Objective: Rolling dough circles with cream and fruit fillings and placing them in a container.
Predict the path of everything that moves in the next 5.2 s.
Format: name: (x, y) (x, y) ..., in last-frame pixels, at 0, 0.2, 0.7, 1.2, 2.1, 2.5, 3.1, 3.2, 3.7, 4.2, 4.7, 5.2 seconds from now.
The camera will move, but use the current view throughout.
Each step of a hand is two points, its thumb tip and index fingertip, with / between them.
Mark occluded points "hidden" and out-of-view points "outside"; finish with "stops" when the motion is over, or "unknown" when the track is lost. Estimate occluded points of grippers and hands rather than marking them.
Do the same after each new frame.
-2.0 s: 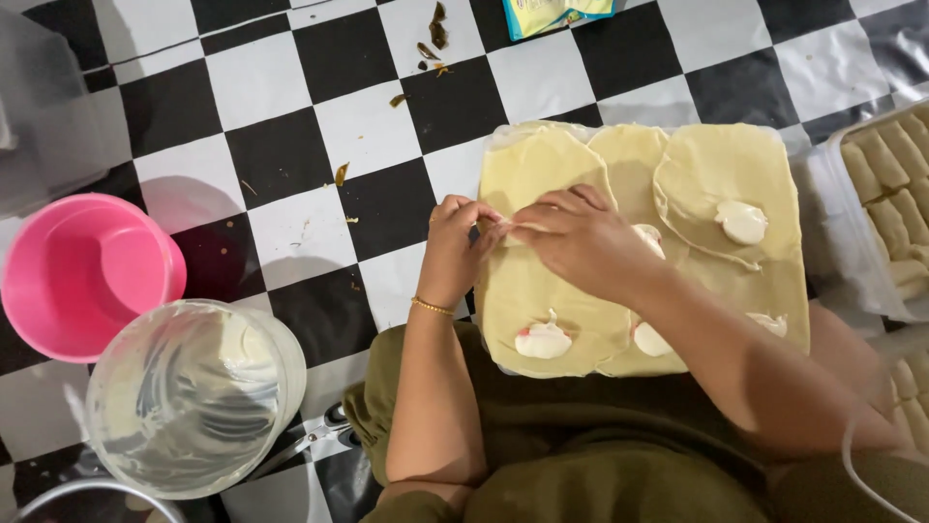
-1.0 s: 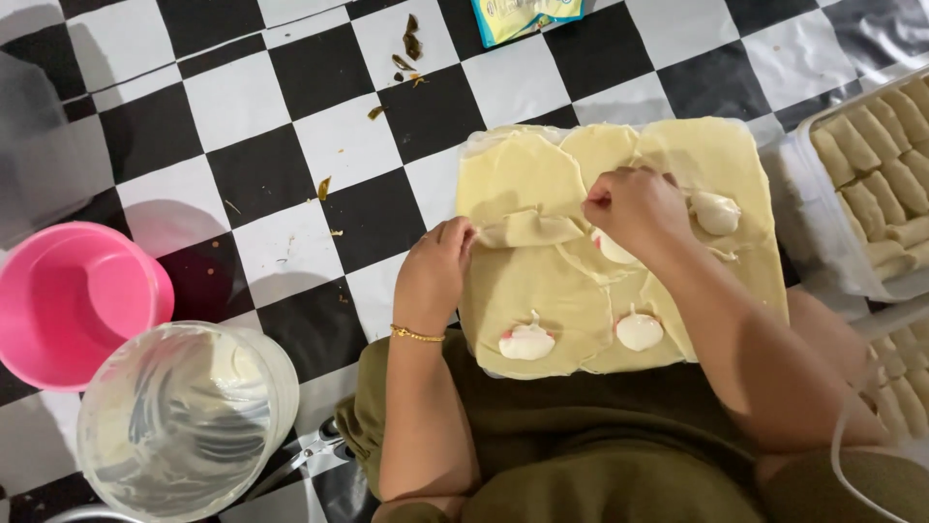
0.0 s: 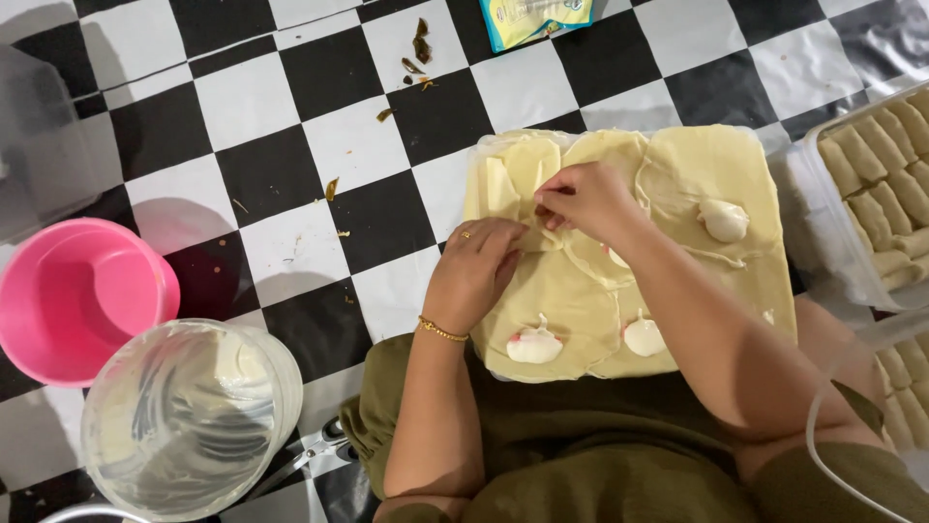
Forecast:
cream-filled dough wrapper: (523, 203) (520, 202) (524, 198) (526, 199) (526, 181) (526, 167) (523, 149) (521, 143) (520, 118) (586, 276) (683, 364) (873, 454)
left hand: (517, 254)/(521, 230) (514, 249)/(517, 223) (531, 262)/(531, 218) (521, 263)/(515, 218) (522, 217)/(508, 197) (507, 172)/(499, 157) (502, 159)/(500, 141) (500, 141)/(501, 128) (502, 145)/(497, 109) (491, 237)/(602, 227) (552, 365)/(675, 308) (766, 422)/(852, 358)
right hand: (541, 198)/(539, 196) (548, 206)/(538, 193) (554, 171)/(572, 171) (551, 199)/(559, 183) (549, 199)/(552, 197) (556, 175)/(554, 161) (555, 160)/(547, 141) (553, 145)/(546, 129) (538, 130)/(533, 93) (603, 273)/(605, 204) (700, 514)/(721, 376) (881, 469)/(858, 471)

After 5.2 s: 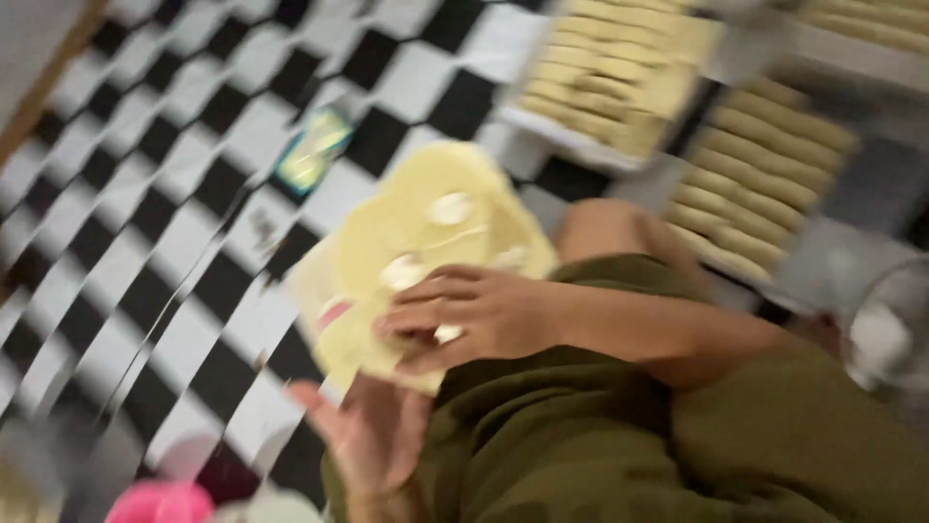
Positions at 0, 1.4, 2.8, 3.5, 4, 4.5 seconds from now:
cream-filled dough wrapper: (443, 196) (443, 196) (435, 180) (434, 174) (448, 171) (439, 167)
left hand: (294, 384)/(375, 301) (445, 333)/(443, 316) (431, 201)/(426, 202) (423, 231)/(422, 234) (437, 212)/(439, 208) (436, 189)/(431, 179)
right hand: (430, 350)/(393, 367) (800, 97)/(805, 69) (463, 174)/(465, 169) (445, 203)/(435, 208) (494, 165)/(487, 157) (459, 172)/(453, 173)

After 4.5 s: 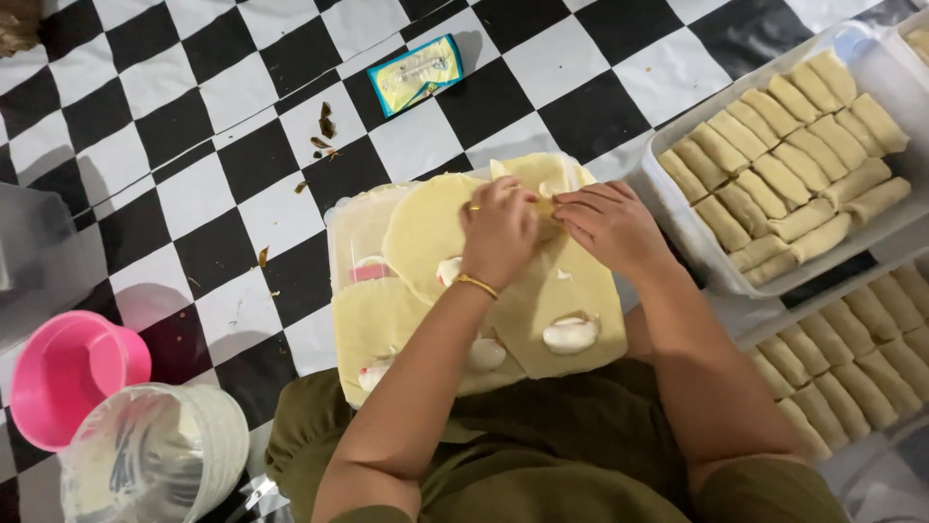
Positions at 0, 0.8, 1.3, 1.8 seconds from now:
left hand: (532, 218)/(532, 204) (544, 244)/(531, 216) (530, 235)/(530, 217) (526, 212)/(524, 201)
right hand: (567, 217)/(560, 215) (561, 206)/(563, 205) (552, 235)/(550, 213) (555, 213)/(558, 198)

